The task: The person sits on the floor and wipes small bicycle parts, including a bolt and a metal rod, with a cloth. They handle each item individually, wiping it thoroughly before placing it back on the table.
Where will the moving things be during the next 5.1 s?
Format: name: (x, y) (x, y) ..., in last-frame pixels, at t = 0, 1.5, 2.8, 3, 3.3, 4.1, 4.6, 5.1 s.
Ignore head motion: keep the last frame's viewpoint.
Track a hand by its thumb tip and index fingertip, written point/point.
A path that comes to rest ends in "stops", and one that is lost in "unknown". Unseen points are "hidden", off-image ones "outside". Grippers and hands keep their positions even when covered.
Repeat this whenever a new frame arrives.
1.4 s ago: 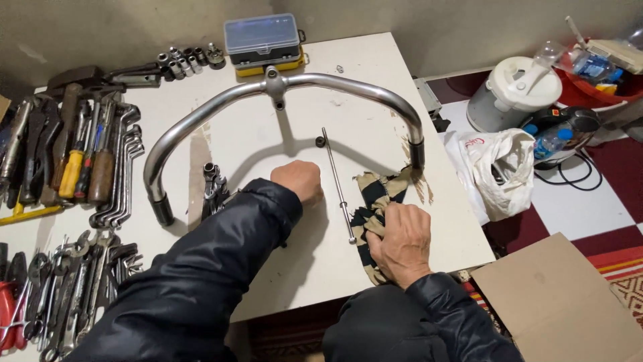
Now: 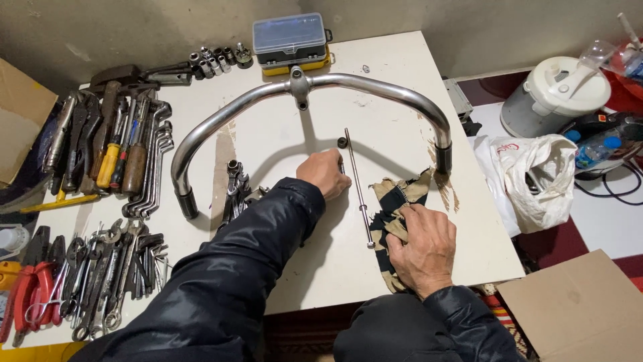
tan and black striped cloth: (396, 216) (395, 234) (351, 231) (312, 247) (316, 242) (313, 259) (318, 261) (321, 248)
small silver bolt: hidden hidden (299, 238) (308, 237) hidden hidden hidden (314, 226)
left hand: (349, 184)/(339, 168) (285, 196)/(286, 202) (290, 234)/(302, 229) (301, 235)/(306, 227) (310, 241)/(313, 232) (313, 241)/(318, 233) (312, 246)/(318, 234) (297, 229)/(309, 223)
right hand: (397, 233)/(401, 212) (396, 228)/(396, 207) (383, 220)/(379, 196) (322, 248)/(316, 227) (315, 237)/(310, 227) (322, 235)/(318, 219) (331, 240)/(319, 230) (335, 219)/(333, 200)

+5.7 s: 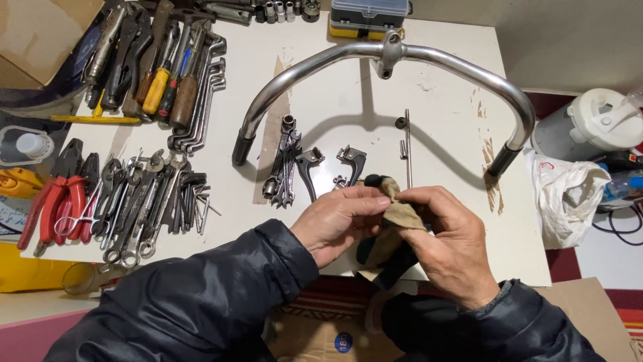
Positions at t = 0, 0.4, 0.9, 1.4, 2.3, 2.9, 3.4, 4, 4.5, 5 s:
tan and black striped cloth: (392, 233) (397, 236) (392, 235) (394, 229) (393, 234) (387, 233) (395, 232) (411, 221) (392, 234) (395, 232)
left hand: (386, 204)/(385, 198) (388, 210)/(389, 208) (384, 214)/(388, 207) (382, 209)/(388, 201) (387, 214)/(390, 211) (383, 215)/(387, 211) (383, 212)/(387, 205) (387, 209)/(397, 206) (381, 211)/(386, 203) (387, 209)/(390, 208)
right hand: (402, 226)/(397, 199) (407, 217)/(407, 201) (399, 224)/(395, 207) (408, 213)/(399, 195) (402, 217)/(399, 204) (395, 222)/(392, 207) (408, 216)/(404, 201) (441, 194)/(439, 177) (401, 220)/(396, 204) (407, 220)/(402, 192)

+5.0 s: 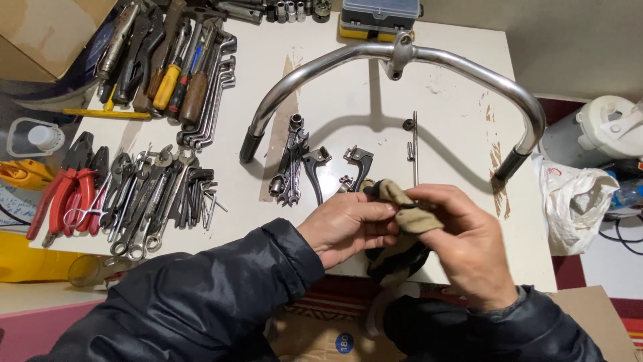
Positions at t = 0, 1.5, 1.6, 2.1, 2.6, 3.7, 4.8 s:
left hand: (395, 210)/(397, 209) (396, 220)/(401, 218) (399, 219)/(406, 221) (400, 213)/(404, 225) (400, 214)/(404, 221) (396, 208)/(403, 206) (396, 212)/(400, 217)
right hand: (414, 222)/(410, 193) (415, 227)/(402, 207) (421, 223)/(410, 205) (419, 218)/(405, 206) (418, 221)/(405, 208) (425, 222)/(417, 198) (418, 232)/(407, 211)

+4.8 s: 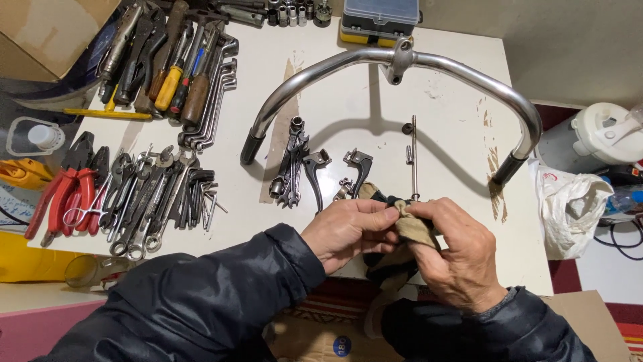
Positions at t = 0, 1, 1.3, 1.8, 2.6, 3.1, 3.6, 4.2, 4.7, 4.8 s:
tan and black striped cloth: (400, 241) (401, 243) (398, 244) (393, 254) (392, 255) (395, 253) (394, 252) (395, 254) stops
left hand: (396, 214)/(400, 219) (400, 217)/(401, 218) (397, 215)/(398, 219) (397, 217)/(398, 221) (395, 208)/(399, 216) (389, 203)/(399, 206) (397, 214)/(403, 216) (397, 217)/(408, 206) (398, 220)/(401, 222) (401, 219)/(405, 216)

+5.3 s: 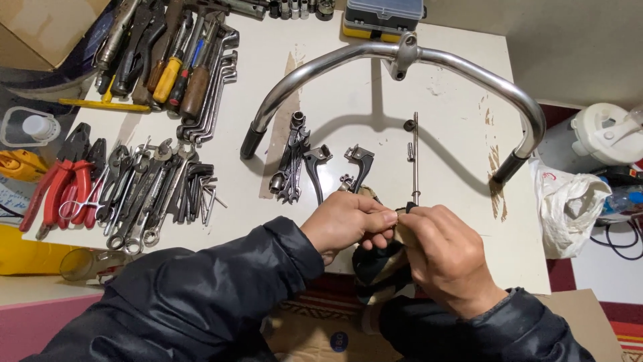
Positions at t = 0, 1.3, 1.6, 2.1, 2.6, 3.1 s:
tan and black striped cloth: (382, 261) (393, 254) (398, 250) (391, 252) (390, 253) (410, 246)
right hand: (410, 231)/(402, 220) (413, 233)/(407, 210) (425, 217)/(422, 199) (414, 230)/(400, 208) (412, 232)/(398, 213) (445, 203)/(451, 187)

